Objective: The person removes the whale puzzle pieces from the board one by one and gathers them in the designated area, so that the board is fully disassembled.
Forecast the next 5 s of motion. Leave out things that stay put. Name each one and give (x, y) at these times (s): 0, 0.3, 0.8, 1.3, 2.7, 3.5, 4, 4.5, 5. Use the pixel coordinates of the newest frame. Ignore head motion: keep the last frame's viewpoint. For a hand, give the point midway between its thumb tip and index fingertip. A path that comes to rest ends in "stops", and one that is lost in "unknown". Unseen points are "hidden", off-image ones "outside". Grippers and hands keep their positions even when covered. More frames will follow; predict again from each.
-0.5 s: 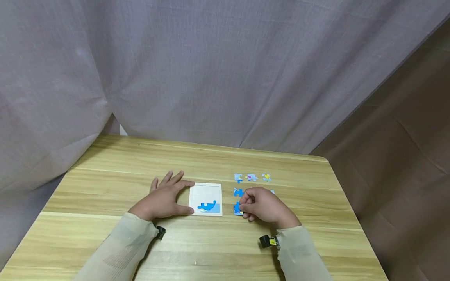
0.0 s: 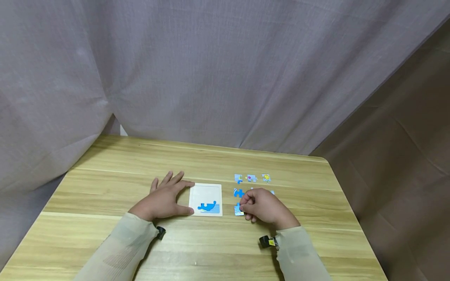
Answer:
right hand: (248, 207) (248, 208) (248, 206) (241, 199) (211, 205) (213, 206) stops

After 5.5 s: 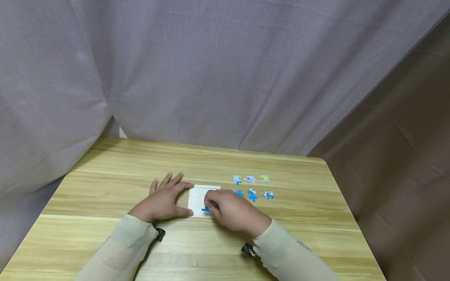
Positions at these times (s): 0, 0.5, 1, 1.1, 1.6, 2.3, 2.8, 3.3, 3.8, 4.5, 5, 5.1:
blue whale belly edge puzzle piece: (207, 209) (228, 201) (250, 202) (252, 205) (254, 212) stops
right hand: (218, 207) (237, 199) (259, 200) (261, 202) (263, 208) (262, 210) (262, 210) (261, 205) (242, 202) (221, 204) (221, 208) (221, 209)

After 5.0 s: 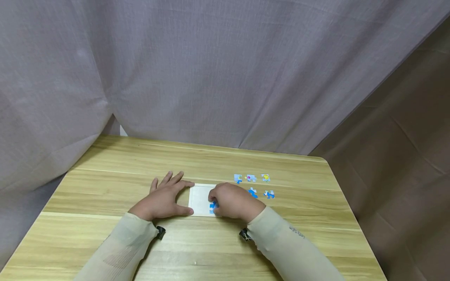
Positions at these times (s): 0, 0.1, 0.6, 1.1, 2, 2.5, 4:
light blue whale tail corner puzzle piece: (213, 208) (213, 208) (213, 207) (213, 207) (222, 202) (243, 200) (274, 211)
right hand: (222, 207) (222, 208) (223, 208) (222, 207) (228, 198) (251, 197) (282, 207)

